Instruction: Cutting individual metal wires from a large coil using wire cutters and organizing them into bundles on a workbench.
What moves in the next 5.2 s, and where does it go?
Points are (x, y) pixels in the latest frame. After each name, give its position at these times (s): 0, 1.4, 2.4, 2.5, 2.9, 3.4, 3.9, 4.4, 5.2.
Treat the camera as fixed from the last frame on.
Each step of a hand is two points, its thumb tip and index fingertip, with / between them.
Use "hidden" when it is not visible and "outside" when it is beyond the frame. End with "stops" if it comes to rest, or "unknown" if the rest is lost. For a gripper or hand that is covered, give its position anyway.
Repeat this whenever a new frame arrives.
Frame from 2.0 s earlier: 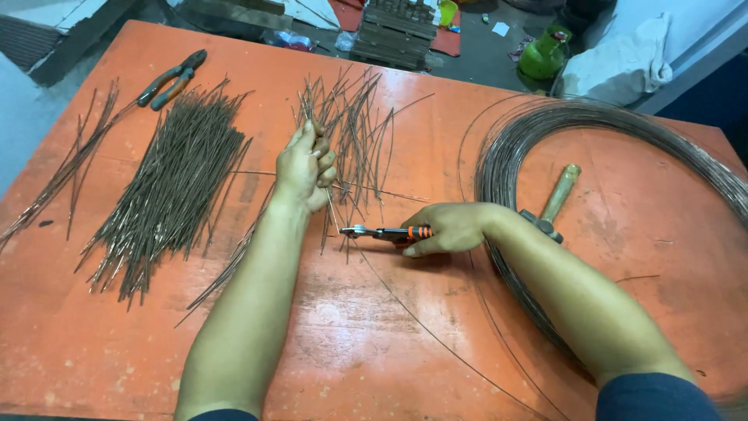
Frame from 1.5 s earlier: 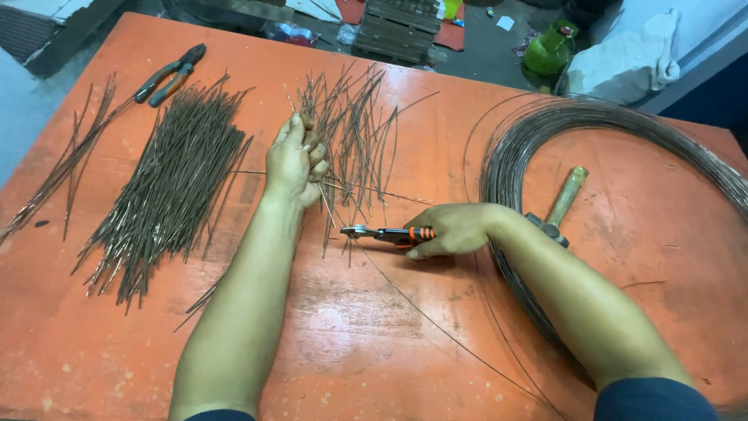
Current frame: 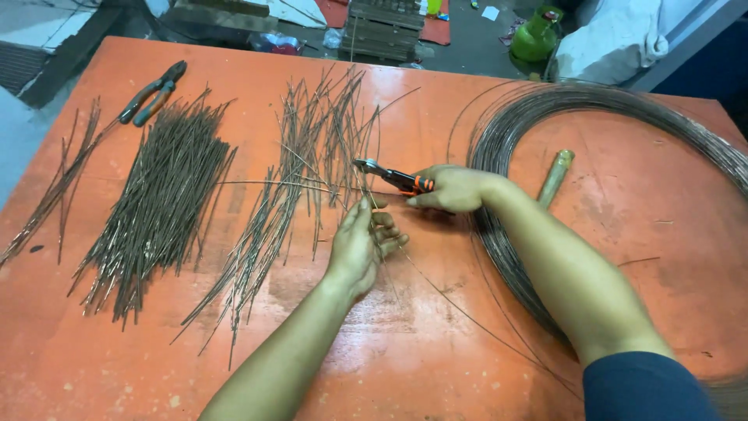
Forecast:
orange and black wire cutters: (400, 179) (391, 195) (395, 241) stops
short straight wire piece: (378, 234) (373, 255) (377, 262) (382, 273) (399, 294) (374, 280) (356, 282) (356, 283) (389, 315)
long wire strand from the coil: (438, 290) (436, 316) (416, 281) (429, 282) (475, 294) (445, 265) (458, 295) (427, 265) (472, 332)
left hand: (364, 201)/(382, 204) (363, 217)/(376, 226) (365, 219)/(375, 219) (377, 226)/(386, 227) (409, 242)/(416, 246) (389, 228)/(397, 229) (410, 252)/(410, 249) (396, 236)/(395, 228) (444, 299)/(442, 296)
right hand: (414, 204)/(415, 203) (401, 225)/(414, 223) (429, 298)/(421, 306) (444, 304)/(437, 306) (498, 314)/(486, 314) (469, 280)/(465, 295) (422, 248)/(421, 241) (451, 290)/(447, 275) (418, 203)/(405, 205)

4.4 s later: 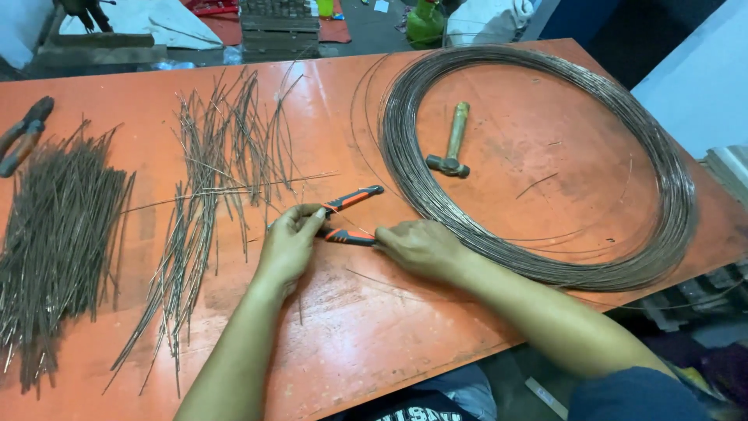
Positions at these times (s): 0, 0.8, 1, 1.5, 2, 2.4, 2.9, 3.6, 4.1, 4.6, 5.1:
short straight wire piece: (297, 269) (333, 286) (324, 285) (285, 264) (312, 267) (299, 262) (277, 258) (339, 270) (293, 262) (321, 264) (351, 278)
long wire strand from the coil: (356, 228) (409, 274) (408, 273) (357, 273) (404, 305) (390, 279) (385, 306) (406, 303) (394, 297) (383, 306) (393, 304)
left hand: (322, 212)/(322, 207) (380, 255)/(379, 254) (375, 255)/(375, 252) (299, 196)/(300, 199) (365, 254)/(361, 255) (353, 248)/(354, 252) (307, 198)/(308, 197) (379, 280)/(376, 274) (319, 202)/(322, 201) (366, 254)/(366, 253) (390, 291)/(387, 288)
right hand: (386, 247)/(379, 234) (333, 175)/(324, 182) (319, 176)/(311, 178) (390, 316)/(388, 298) (359, 185)/(354, 193) (326, 182)/(317, 165) (359, 295)/(350, 273) (333, 184)/(330, 169) (384, 281)/(372, 267) (375, 217)/(371, 224) (369, 120)/(352, 129)

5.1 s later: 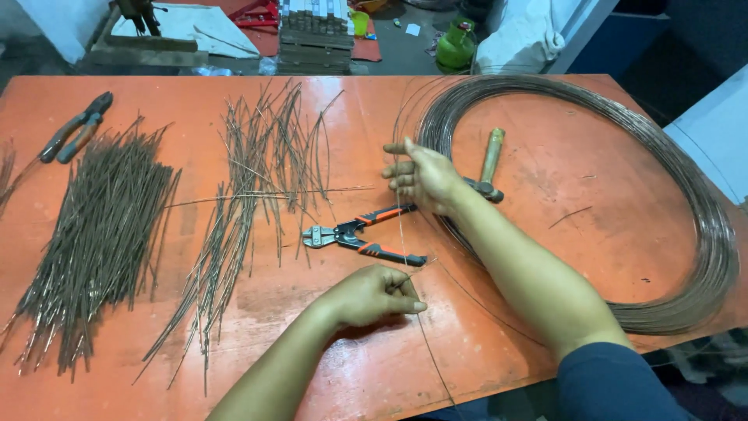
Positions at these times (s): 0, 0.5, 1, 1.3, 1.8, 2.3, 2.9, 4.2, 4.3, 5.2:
short straight wire piece: (380, 295) (333, 276) (345, 288) (381, 315) (338, 272) (329, 261) (359, 279) (329, 247) (319, 229) (331, 195)
long wire strand from the coil: (421, 325) (428, 326) (411, 326) (440, 323) (415, 324) (385, 305) (411, 323) (417, 311) (407, 311) (394, 305)
left hand: (418, 311)/(415, 308) (370, 222)/(370, 220) (389, 250)/(391, 260) (423, 276)/(426, 287) (363, 215)/(361, 214) (358, 222)/(340, 217) (401, 283)/(392, 286) (347, 206)/(351, 208) (314, 189)/(325, 189) (317, 151)/(323, 153)
right hand: (407, 140)/(388, 147) (396, 287)/(398, 287) (405, 197)/(399, 204) (375, 157)/(375, 150) (396, 284)/(387, 267) (428, 390)/(428, 353) (365, 187)/(362, 182) (366, 221)/(362, 216) (364, 242)/(360, 235) (359, 261)/(359, 262)

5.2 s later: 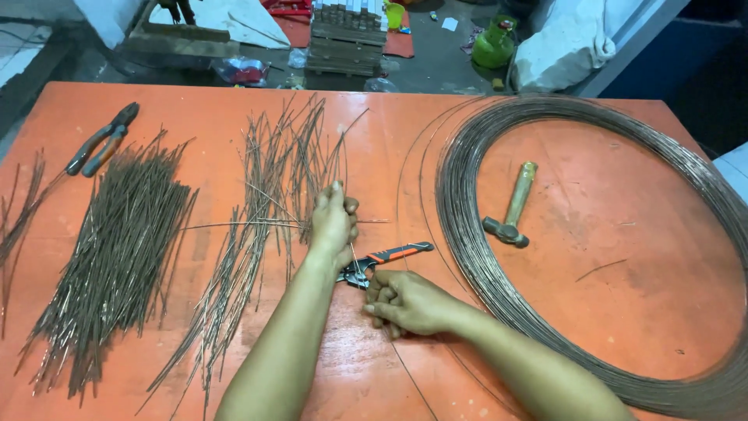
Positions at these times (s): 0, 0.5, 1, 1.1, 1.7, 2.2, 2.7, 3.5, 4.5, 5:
orange and black wire cutters: (369, 268) (369, 268) (369, 268) (369, 268) (365, 273) (370, 251) (371, 255) (372, 269) (377, 266) (367, 270)
short straight wire piece: (346, 228) (344, 233) (332, 228) (331, 226) (332, 227) (326, 217) (290, 201) (283, 195) (282, 190) (289, 193)
long wire strand from the coil: (400, 357) (400, 362) (399, 372) (399, 374) (396, 371) (394, 370) (367, 370) (360, 362) stops
left hand: (335, 184)/(342, 182) (332, 186)/(346, 183) (321, 180)/(334, 174) (318, 179)/(331, 173) (320, 178)/(335, 172) (311, 166)/(325, 158) (274, 152)/(291, 140) (262, 143)/(277, 132) (260, 140)/(275, 127) (269, 143)/(285, 131)
right hand: (367, 310)/(368, 309) (370, 316)/(371, 314) (386, 312)/(392, 283) (391, 307)/(394, 286) (389, 281)/(410, 264) (382, 270)/(391, 261) (386, 273)/(408, 277) (394, 291)/(382, 267) (407, 280)/(389, 256) (388, 291)/(372, 259)

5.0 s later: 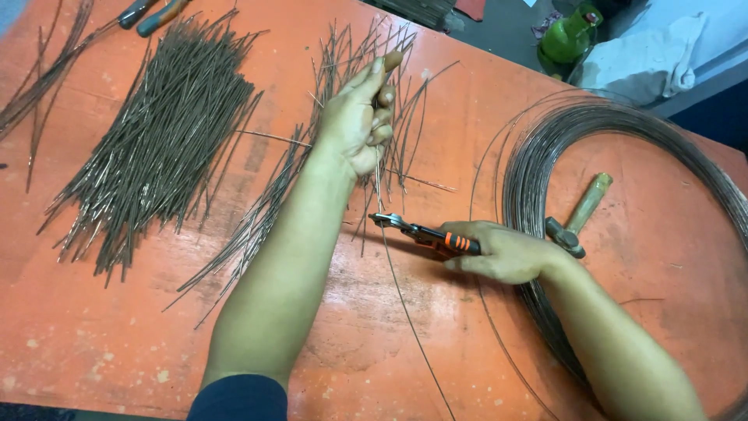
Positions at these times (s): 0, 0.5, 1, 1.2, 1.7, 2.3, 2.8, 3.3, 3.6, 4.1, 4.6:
orange and black wire cutters: (425, 235) (427, 238) (446, 187) (444, 186) (433, 188) (430, 190) (432, 219) (425, 229) (425, 228) (420, 226) (439, 171)
short straight wire piece: (379, 129) (369, 137) (376, 229) (389, 252) (384, 253) (383, 248) (352, 154) (354, 142) (358, 140) (351, 137) (372, 214)
long wire strand from the coil: (413, 325) (417, 336) (425, 313) (425, 313) (404, 323) (403, 333) (415, 332) (421, 330) (421, 328) (429, 320) (429, 320)
left hand: (382, 65)/(399, 56) (376, 64)/(389, 58) (390, 186)/(402, 185) (399, 195)/(415, 192) (390, 195)/(409, 197) (385, 196)/(401, 200) (347, 96)/(365, 95) (348, 74)/(366, 76) (351, 73)/(368, 75) (349, 79)/(366, 75) (380, 177)/(394, 173)
right hand: (449, 265)/(431, 226) (440, 269)/(434, 256) (450, 220)/(453, 222) (448, 219)/(454, 223) (438, 220)/(444, 219) (423, 219)/(440, 222) (452, 243)/(447, 238) (444, 249)/(443, 248) (445, 248)/(443, 250) (443, 253)/(432, 243) (448, 200)/(459, 201)

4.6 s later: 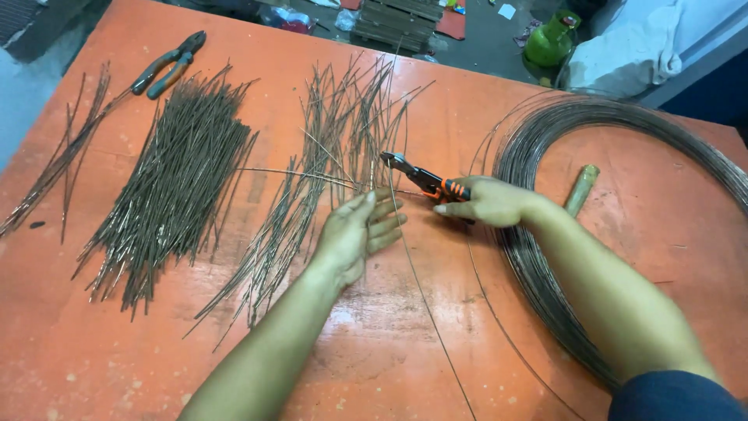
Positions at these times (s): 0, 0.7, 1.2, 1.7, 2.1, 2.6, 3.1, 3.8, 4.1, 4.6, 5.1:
orange and black wire cutters: (427, 181) (419, 185) (414, 186) (415, 187) (427, 213) (411, 229) (411, 228) (406, 233) (400, 233) (424, 183) (416, 187)
short straight wire piece: (369, 228) (377, 243) (377, 246) (377, 245) (335, 171) (337, 138) (342, 135) (354, 150) (353, 150) (347, 212) (370, 243)
long wire strand from the coil: (427, 310) (407, 306) (411, 320) (412, 333) (413, 334) (417, 334) (418, 328) (393, 327) (394, 329) (412, 316) (405, 326)
left hand: (372, 194)/(385, 188) (376, 197)/(394, 197) (374, 201)/(388, 202) (373, 202)/(387, 204) (323, 117)/(339, 116) (323, 84)/(338, 84) (330, 80)/(344, 81) (346, 84)/(360, 90) (342, 85)/(359, 86) (346, 174)/(363, 169) (373, 200)/(391, 199)
right hand: (439, 207)/(450, 207) (431, 212)/(440, 213) (426, 215)/(444, 216) (428, 213)/(442, 216) (442, 244)/(447, 242) (428, 258)/(424, 252) (432, 258)/(432, 252) (432, 259)/(418, 243) (422, 265)/(409, 249) (434, 217)/(432, 203) (431, 218)/(426, 206)

